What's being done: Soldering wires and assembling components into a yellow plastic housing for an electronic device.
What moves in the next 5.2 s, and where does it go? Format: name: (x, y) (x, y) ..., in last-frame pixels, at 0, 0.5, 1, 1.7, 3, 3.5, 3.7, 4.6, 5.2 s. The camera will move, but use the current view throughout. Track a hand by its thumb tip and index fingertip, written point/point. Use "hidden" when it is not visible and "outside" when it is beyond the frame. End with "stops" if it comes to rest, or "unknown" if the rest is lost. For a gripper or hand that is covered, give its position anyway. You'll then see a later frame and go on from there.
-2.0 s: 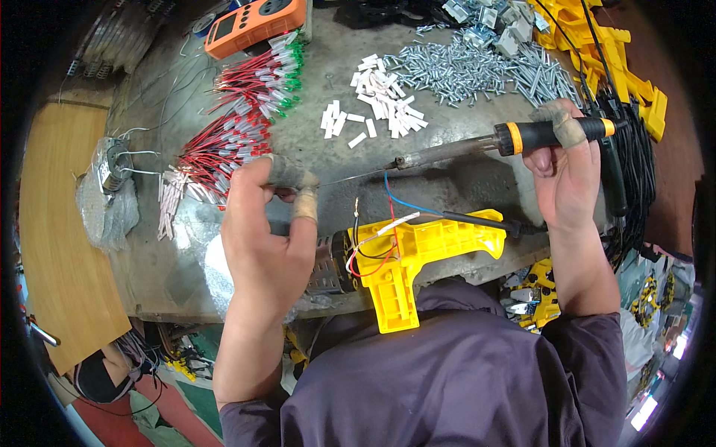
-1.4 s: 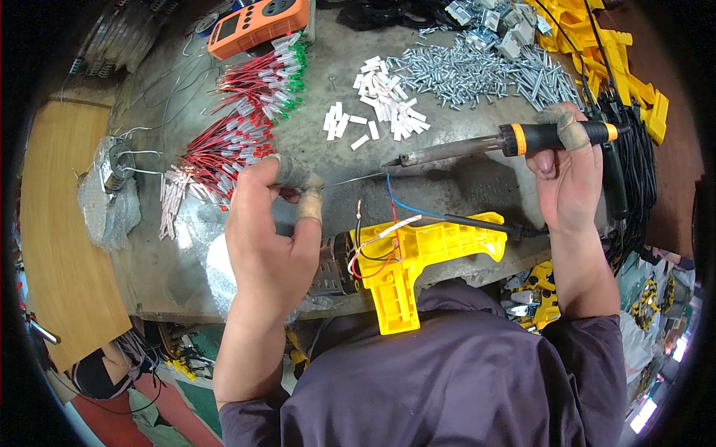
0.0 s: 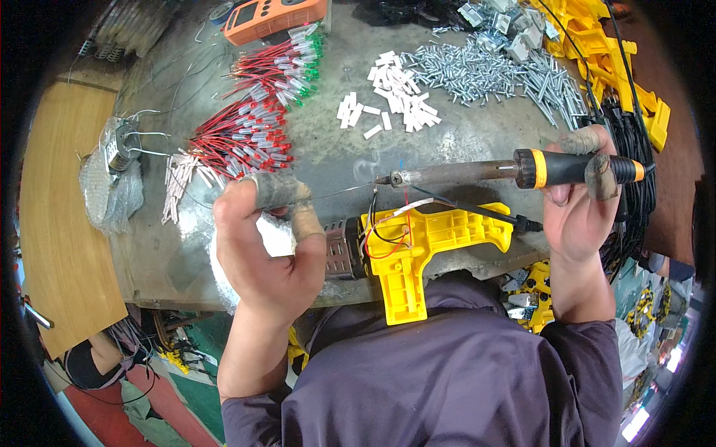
soldering iron with black and orange handle: (524, 169) (537, 167) (529, 201) (530, 207) (569, 206) (536, 14) outside hidden hidden
thin solder wire: (313, 198) (312, 199) (315, 233) (327, 229) hidden hidden hidden hidden hidden
yellow plastic housing with heating plate: (405, 244) (405, 244) (405, 244) (405, 244) (403, 246) (403, 235) (404, 236) (406, 268) (404, 245)
bundled black power cord: (533, 226) (533, 226) (533, 226) (533, 226) (533, 226) (533, 226) (533, 226) (595, 205) (579, 197)
left hand: (296, 213)/(267, 178) (300, 217)/(258, 175) (299, 250)/(273, 223) (305, 240)/(286, 222) (366, 241)/(362, 217) (355, 236)/(362, 219) (363, 234)/(363, 231) (435, 256)/(432, 239) (383, 251)/(358, 235)
right hand: (606, 165)/(571, 141) (615, 172)/(584, 142) (609, 205)/(582, 164) (611, 212)/(585, 173) (644, 218)/(616, 183) (589, 24)/(574, 8) outside (455, 244)/(451, 225) (453, 234)/(437, 218)

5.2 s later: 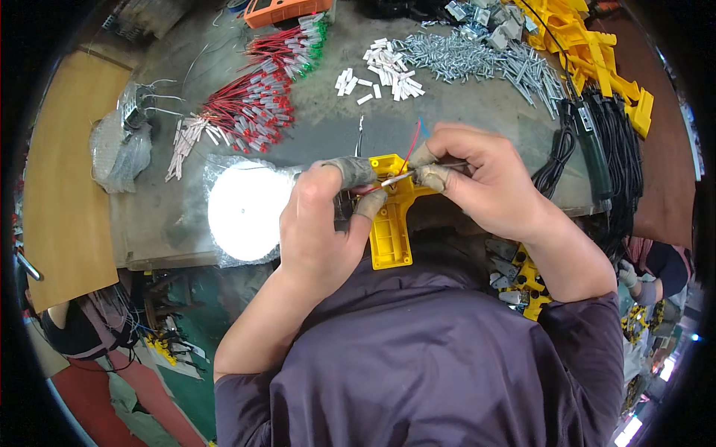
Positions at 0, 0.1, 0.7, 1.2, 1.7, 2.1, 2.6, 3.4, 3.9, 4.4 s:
yellow plastic housing with heating plate: (392, 199) (392, 201) (393, 201) (394, 191) (392, 191) (392, 192) (392, 193) (393, 189) (409, 172) (418, 177)
small white insulating sleeve: (365, 98) (365, 98) (365, 98) (368, 98) (389, 110) (409, 121) (399, 125) (363, 147) stops
left hand: (372, 200)/(348, 171) (377, 206)/(354, 170) (364, 196)/(359, 168) (363, 165)/(339, 139) (361, 172)/(347, 149) (360, 175)/(351, 154) (357, 174)/(348, 156) (346, 186)/(319, 127) (420, 210)/(427, 191) (394, 194)/(412, 182)
right hand: (435, 180)/(420, 165) (429, 184)/(411, 170) (430, 178)/(414, 163) (395, 90)/(386, 80) (395, 134)/(381, 114) (418, 125)/(406, 113) (406, 131)/(406, 113) (407, 143)/(395, 105) (461, 171)/(458, 158) (511, 166)/(515, 148)

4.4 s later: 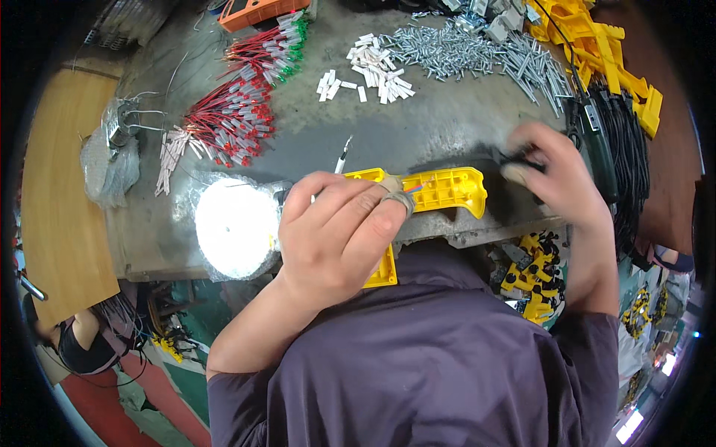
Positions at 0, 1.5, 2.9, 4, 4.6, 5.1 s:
yellow plastic housing with heating plate: (403, 192) (390, 194) (443, 183) (366, 220) (394, 212) (390, 214)
small white insulating sleeve: (349, 85) (391, 159) (354, 134) stops
metal thermostat switch: hidden hidden (487, 160) (620, 128) (540, 190) (487, 223)
left hand: (378, 211)/(395, 201) (362, 193)/(351, 160) (456, 218)/(423, 127) (472, 241)/(458, 178) (361, 234)/(372, 205) (333, 230)/(375, 204)
right hand: (508, 172)/(513, 152) (420, 157)/(405, 143) (453, 219)/(537, 158) (665, 141)/(625, 67) (506, 216)/(454, 208) (495, 213)/(429, 205)

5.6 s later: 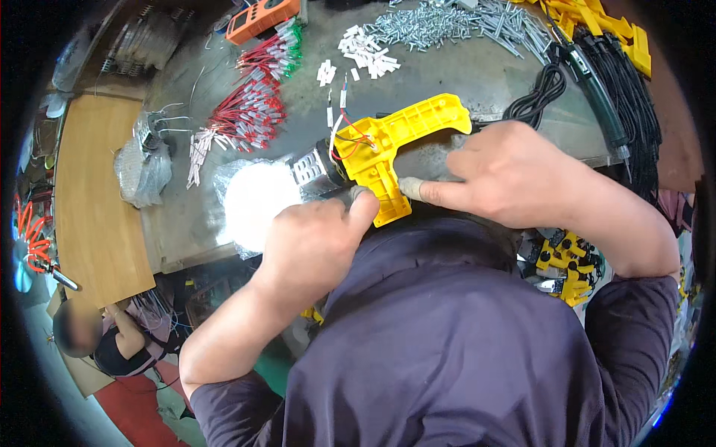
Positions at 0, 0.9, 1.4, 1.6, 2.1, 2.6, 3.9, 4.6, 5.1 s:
metal thermostat switch: hidden hidden hidden hidden hidden hidden (444, 152) (446, 142) (386, 197)
left hand: (342, 226)/(353, 203) (332, 200)/(294, 140) (333, 209)/(297, 158) (336, 206)/(296, 160) (332, 212)/(287, 173) (333, 216)/(272, 156) (354, 168)/(309, 108) (348, 150)/(343, 96) (364, 165)/(345, 94)
right hand: (464, 187)/(422, 182) (462, 144)/(427, 133) (453, 160)/(411, 144) (456, 167)/(414, 151) (452, 172)/(413, 152) (427, 188)/(388, 171) (446, 170)/(431, 136) (452, 170)/(464, 138) (427, 202)/(410, 202)

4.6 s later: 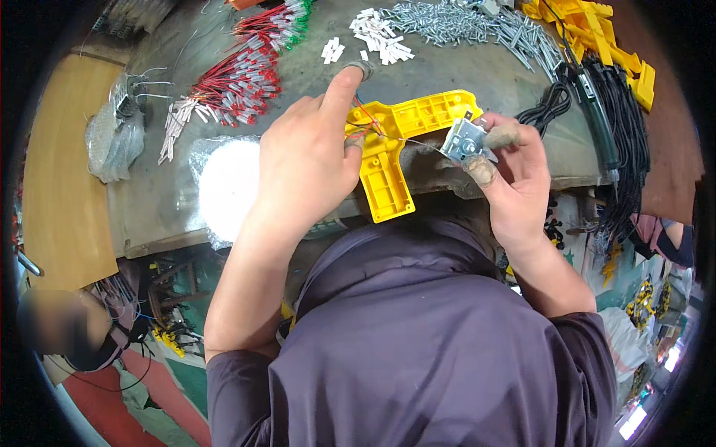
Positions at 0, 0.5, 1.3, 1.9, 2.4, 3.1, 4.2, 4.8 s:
thin solder wire: hidden hidden hidden hidden hidden hidden (233, 151) (308, 171)
metal thermostat switch: (467, 142) (392, 192) (380, 196) (384, 190) stops
left hand: (348, 136)/(356, 76) (364, 154)/(356, 75) (362, 151)/(356, 75) (346, 170)/(304, 77) (341, 179)/(308, 108) (342, 189)/(356, 158) (251, 157)/(238, 137) (295, 174)/(274, 136)
right hand: (462, 171)/(480, 141) (428, 201)/(415, 199) (413, 211)/(415, 201) (399, 170)/(398, 141) (401, 149)/(372, 151) (413, 145)/(374, 128) unknown

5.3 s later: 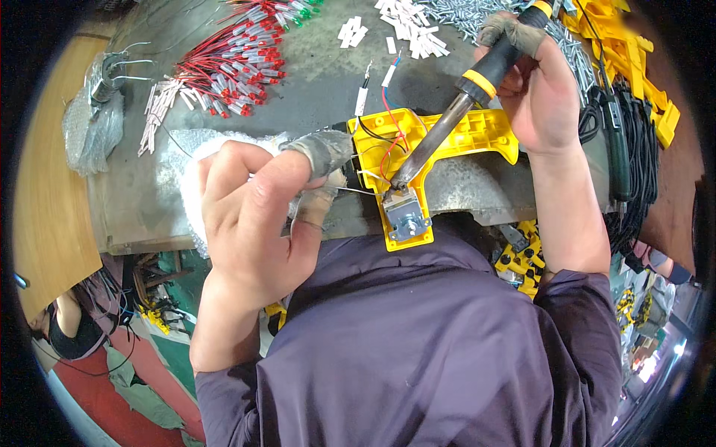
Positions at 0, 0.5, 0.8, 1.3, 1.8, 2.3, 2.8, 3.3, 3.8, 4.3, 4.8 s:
soldering iron with black and orange handle: (469, 95) (473, 94) (468, 95) (475, 94) (483, 101) (486, 101) (547, 55) (545, 24) (534, 23) (530, 21) (528, 21)
thin solder wire: (313, 182) (280, 177) (281, 164) (283, 143) (285, 123) stops
left hand: (310, 191)/(315, 159) (320, 190)/(338, 168) (278, 120)/(274, 61) (341, 168)/(342, 110) (361, 181)/(372, 165) (348, 193)/(373, 163) (361, 192)/(376, 166) (353, 193)/(374, 164) (358, 193)/(374, 177) (355, 193)/(370, 172) (357, 195)/(368, 172)
right hand: (526, 35)/(492, 27) (532, 36)/(500, 27) (531, 38)/(502, 26) (527, 32)/(505, 28) (545, 34)/(523, 21) (552, 41)/(529, 30) (613, 62)/(588, 38) (613, 40)/(592, 37) (609, 37)/(586, 32) (603, 35)/(581, 31) (603, 37)/(581, 31)

